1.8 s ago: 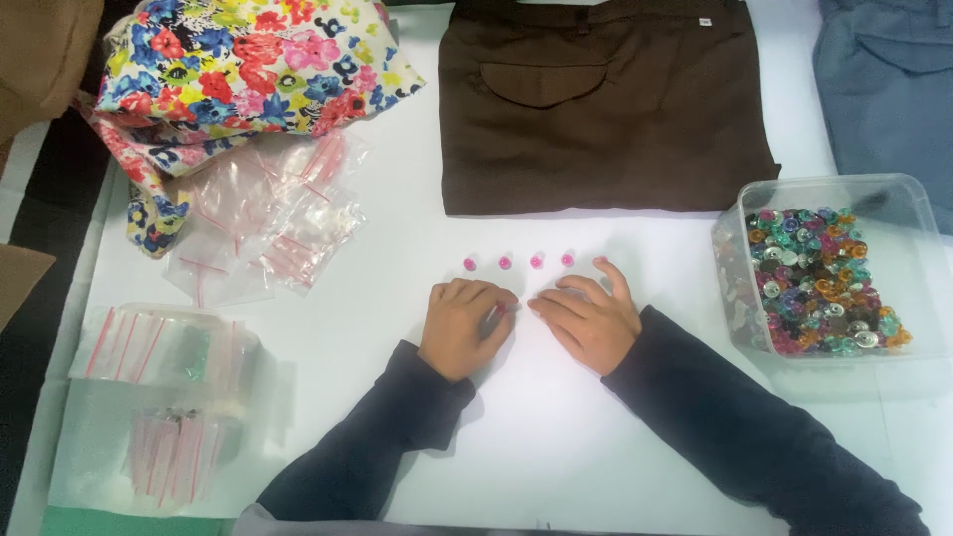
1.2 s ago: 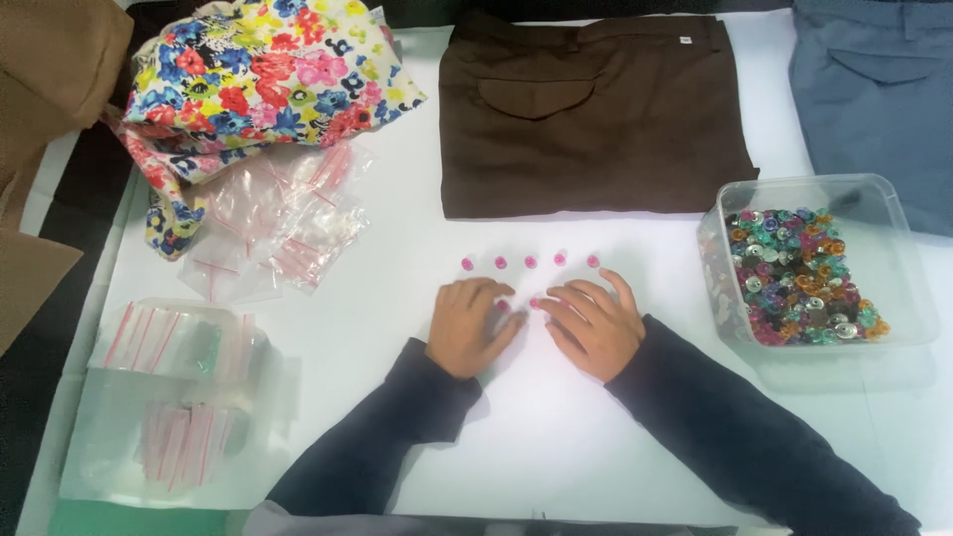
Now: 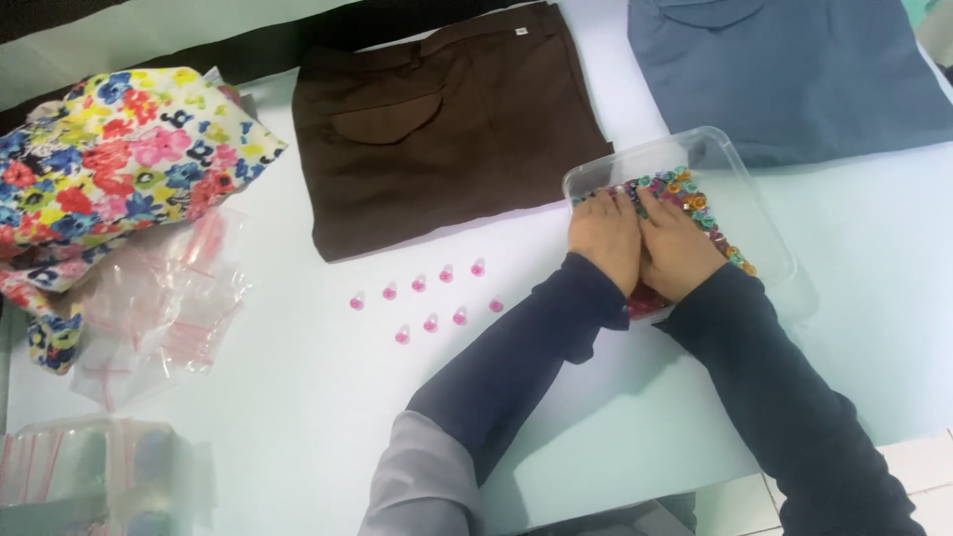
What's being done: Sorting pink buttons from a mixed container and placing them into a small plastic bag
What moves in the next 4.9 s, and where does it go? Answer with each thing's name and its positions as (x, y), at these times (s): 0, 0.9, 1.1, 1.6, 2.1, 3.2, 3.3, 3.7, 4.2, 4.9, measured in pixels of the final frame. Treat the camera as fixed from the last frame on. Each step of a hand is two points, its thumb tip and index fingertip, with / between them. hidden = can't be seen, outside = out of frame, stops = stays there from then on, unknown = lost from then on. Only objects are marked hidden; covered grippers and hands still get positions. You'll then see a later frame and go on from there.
pink button: hidden hidden (638, 214) hidden hidden (367, 339) stops
left hand: (626, 235)/(621, 197) (646, 240)/(639, 191) (655, 240)/(647, 213) (643, 230)/(639, 220) (561, 271)/(558, 271) (364, 347)/(353, 343) (367, 350)/(353, 345) (369, 346)/(357, 334) (364, 347)/(360, 338) (376, 358)/(355, 336)
right hand: (634, 257)/(618, 209) (656, 203)/(649, 189) (650, 209)/(643, 233) (638, 221)/(652, 171) (554, 271)/(562, 243) (392, 345)/(386, 333) (394, 342)/(388, 331) (402, 338)/(390, 320) (416, 328)/(408, 318) (397, 377)/(384, 364)

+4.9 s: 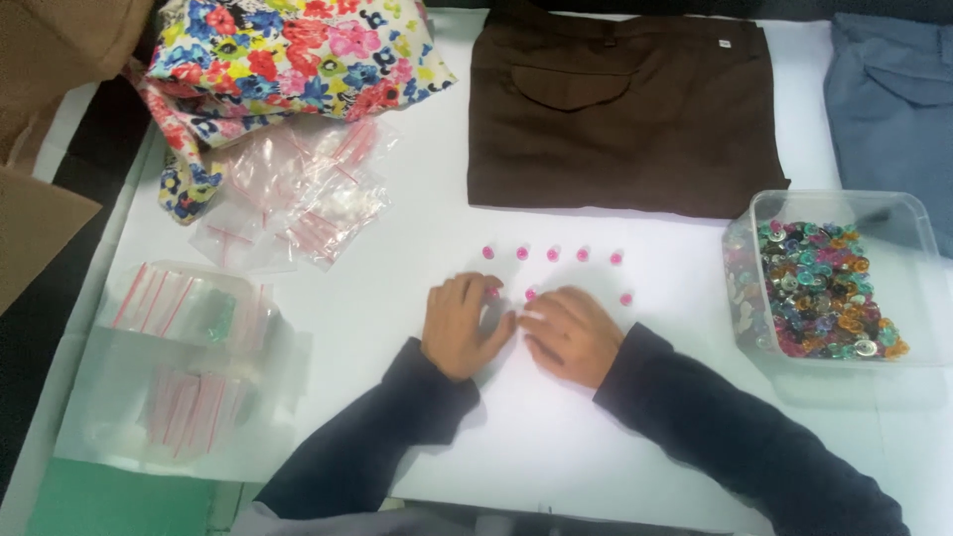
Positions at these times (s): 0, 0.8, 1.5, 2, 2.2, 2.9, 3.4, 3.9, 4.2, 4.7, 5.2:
small clear zip bag: hidden (329, 221) (334, 229) (377, 325) (424, 372) (586, 310) (587, 310) (556, 289) (565, 286) stops
left hand: (511, 316)/(497, 288) (344, 254)/(319, 224) (351, 237)/(342, 231) (393, 314)/(393, 306) (429, 328)/(440, 403) (613, 284)/(600, 303) (572, 293)/(575, 293) (566, 307)/(572, 308) (587, 308)/(620, 275) (593, 295)/(588, 257) (588, 293)/(580, 247)
right hand: (527, 340)/(519, 323) (370, 252)/(352, 221) (359, 224)/(353, 221) (397, 248)/(379, 302) (419, 262)/(412, 298) (597, 316)/(593, 272) (602, 307)/(601, 259) (593, 303)/(586, 302) (596, 298)/(593, 298) (593, 290)/(610, 280) (588, 285)/(590, 283)

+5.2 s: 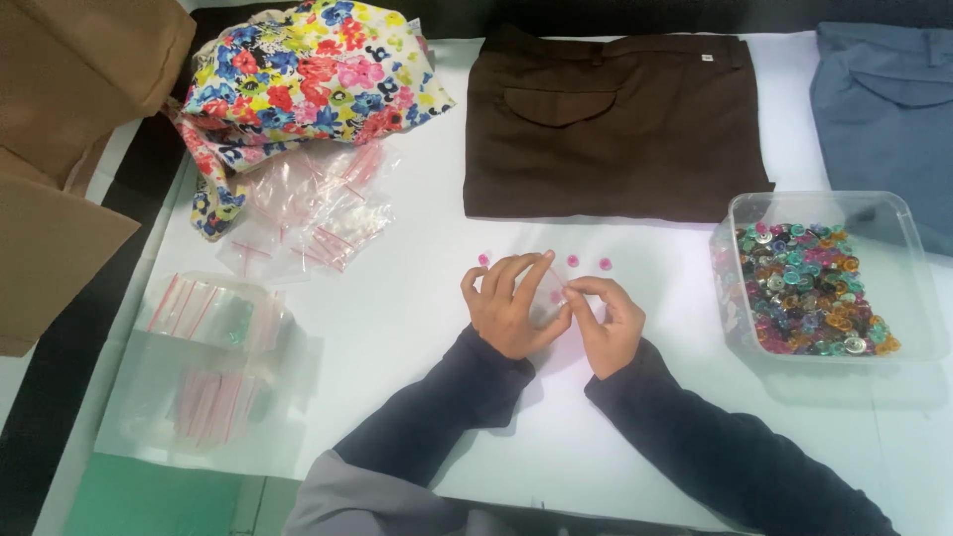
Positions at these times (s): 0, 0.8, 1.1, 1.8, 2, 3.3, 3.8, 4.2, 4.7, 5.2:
small clear zip bag: (548, 295) (548, 292) (551, 293) (545, 303) (535, 294) (546, 320) (465, 273) (438, 258) (472, 275) (479, 287)
pink button: (487, 314) (487, 314) (487, 314) (487, 314) (487, 314) (487, 314) (487, 314) (511, 302) (543, 287) (577, 271)
pink button: (613, 297) (613, 297) (613, 297) (613, 297) (613, 297) (575, 323) (473, 261) (442, 253) (459, 286) hidden
left hand: (568, 297)/(555, 253) (568, 296)/(555, 255) (571, 300)/(559, 254) (569, 300)/(558, 266) (561, 295)/(541, 258) (569, 328)/(564, 294) (492, 272)/(450, 243) (476, 251)/(406, 222) (502, 269)/(458, 231) (501, 277)/(477, 260)
right hand: (566, 289)/(568, 288) (571, 291)/(567, 280) (570, 293)/(570, 286) (580, 293)/(563, 283) (583, 293)/(581, 273) (574, 331)/(575, 324) (546, 343)/(544, 312) (505, 352)/(491, 337) (568, 295)/(565, 291) (583, 274)/(581, 272)

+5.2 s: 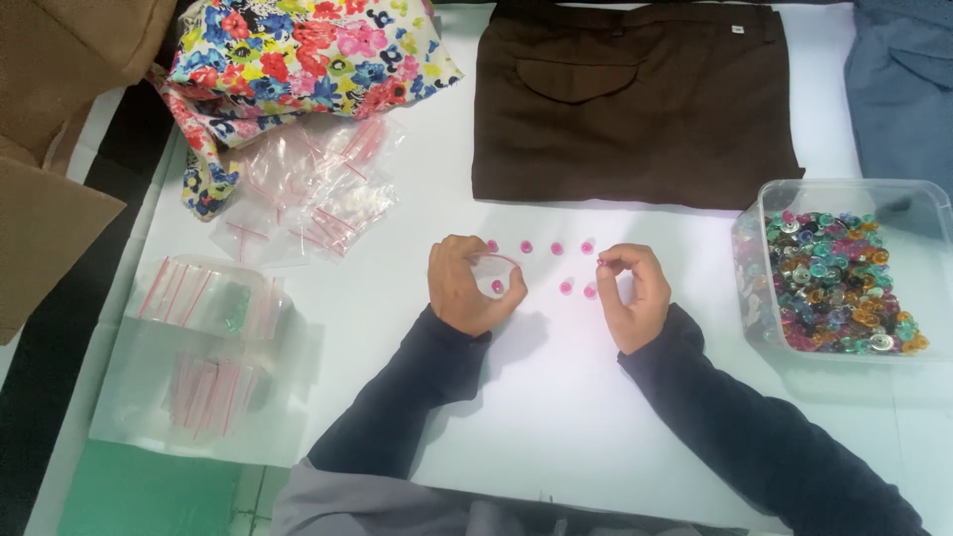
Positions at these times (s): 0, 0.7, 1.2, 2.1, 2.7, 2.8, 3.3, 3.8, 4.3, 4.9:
small clear zip bag: (493, 275) (543, 307) (550, 309) (548, 307) (543, 314) (542, 315) (548, 316) (544, 304) (474, 253) (515, 309)
pink button: (602, 262) (585, 301) (572, 303) (568, 305) hidden hidden hidden hidden hidden hidden
pink button: (566, 287) (566, 287) (566, 287) (566, 287) (566, 287) (566, 287) (566, 287) (566, 287) (566, 287) (587, 282)
left hand: (516, 265)/(492, 246) (566, 314)/(545, 293) (564, 317)/(565, 292) (567, 314)/(565, 287) (566, 325)/(565, 289) (562, 327)/(563, 289) (556, 322)/(556, 286) (562, 313)/(555, 273) (514, 256)/(470, 202) (523, 285)/(560, 284)
right hand: (603, 263)/(602, 260) (579, 303)/(584, 301) (571, 304)/(572, 301) (575, 304)/(575, 301) (549, 324)/(549, 313) (548, 322)/(549, 316) (561, 325)/(558, 323) (557, 313)/(562, 314) (555, 297)/(555, 269) (583, 283)/(587, 276)

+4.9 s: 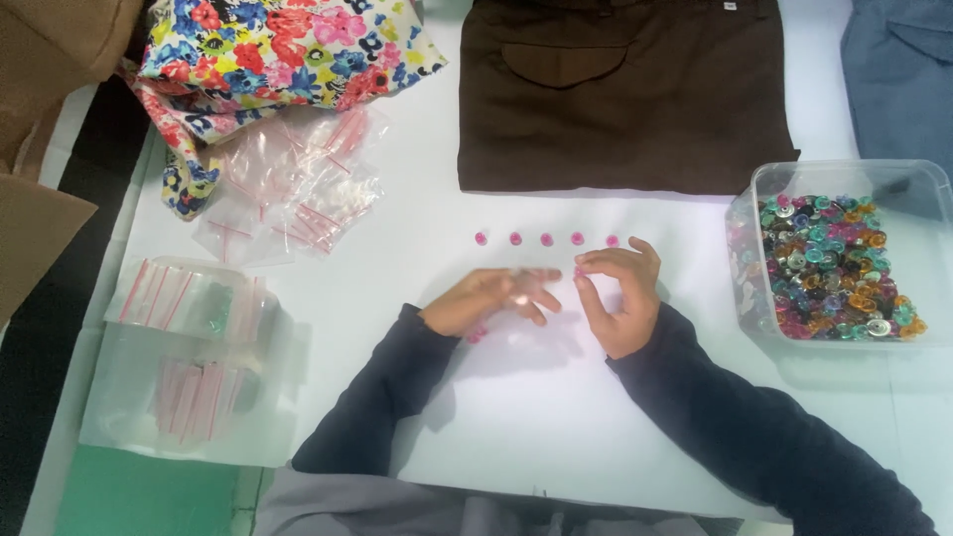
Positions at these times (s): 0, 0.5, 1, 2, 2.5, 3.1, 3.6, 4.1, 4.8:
small clear zip bag: (506, 302) (533, 318) (427, 242) (510, 277) (423, 223) (432, 227) (495, 263) (464, 241) (463, 242)
pink button: (487, 284) (487, 284) (487, 284) (531, 270) hidden hidden hidden hidden hidden
pink button: (479, 238) (479, 238) (479, 238) (479, 238) (479, 238) (500, 251) (520, 263) hidden hidden
left hand: (513, 278)/(551, 275) (550, 320)/(578, 303) (430, 231)/(412, 183) (547, 301)/(523, 231) (455, 218)/(401, 182) (466, 222)/(414, 181) (530, 283)/(504, 219) (500, 245)/(460, 197) (499, 242)/(446, 193)
right hand: (575, 273)/(579, 267) (575, 309)/(563, 286) (505, 335)/(498, 291) (526, 321)/(517, 273) (494, 304)/(482, 264) (486, 290)/(474, 278) (526, 266)/(524, 257) (521, 259)/(514, 241) (510, 260)/(507, 252)

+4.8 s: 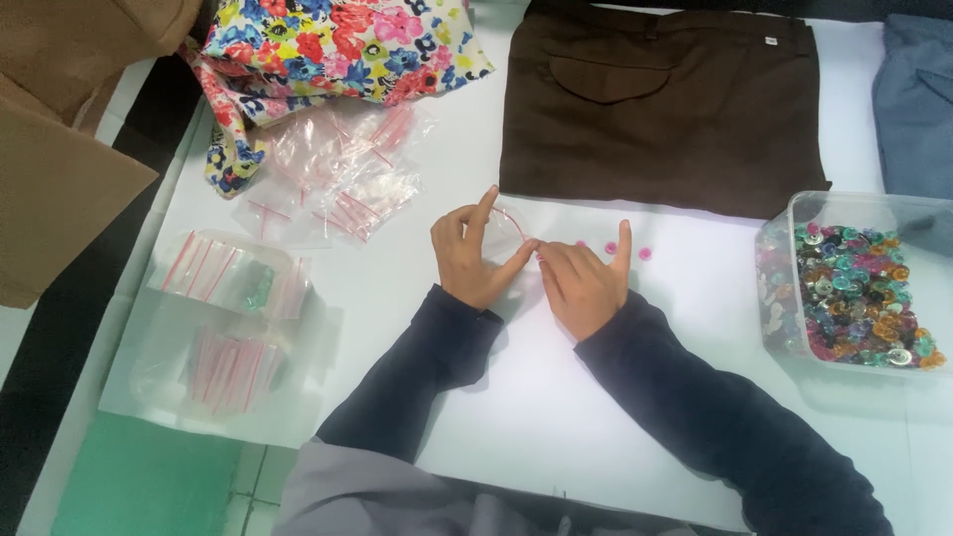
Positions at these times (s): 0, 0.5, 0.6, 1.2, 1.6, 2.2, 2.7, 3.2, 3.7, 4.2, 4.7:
small clear zip bag: (503, 238) (525, 253) (535, 260) (526, 257) (493, 228) (575, 296) (582, 316) (496, 241) (498, 244) (556, 289) (499, 244)
pink button: (609, 292) (609, 292) (609, 292) (609, 292) (609, 292) (613, 297) (598, 312) hidden hidden hidden hidden
pink button: (539, 247) (566, 258) (563, 258) hidden hidden hidden hidden hidden hidden hidden hidden
left hand: (537, 242)/(493, 189) (555, 265)/(532, 208) (562, 276)/(545, 218) (560, 274)/(534, 215) (525, 229)/(484, 187) (594, 327)/(591, 260) (606, 345)/(609, 282) (523, 240)/(485, 199) (530, 246)/(484, 205) (585, 300)/(585, 259) (529, 239)/(494, 204)
right hand: (543, 261)/(541, 253) (563, 258)/(564, 251) (562, 257)/(563, 251) (560, 268)/(557, 251) (590, 293)/(598, 269) (611, 300)/(610, 292) (601, 317)/(596, 305) (576, 258)/(574, 232) (580, 254)/(571, 247) (565, 284)/(571, 279) (596, 242)/(607, 210)

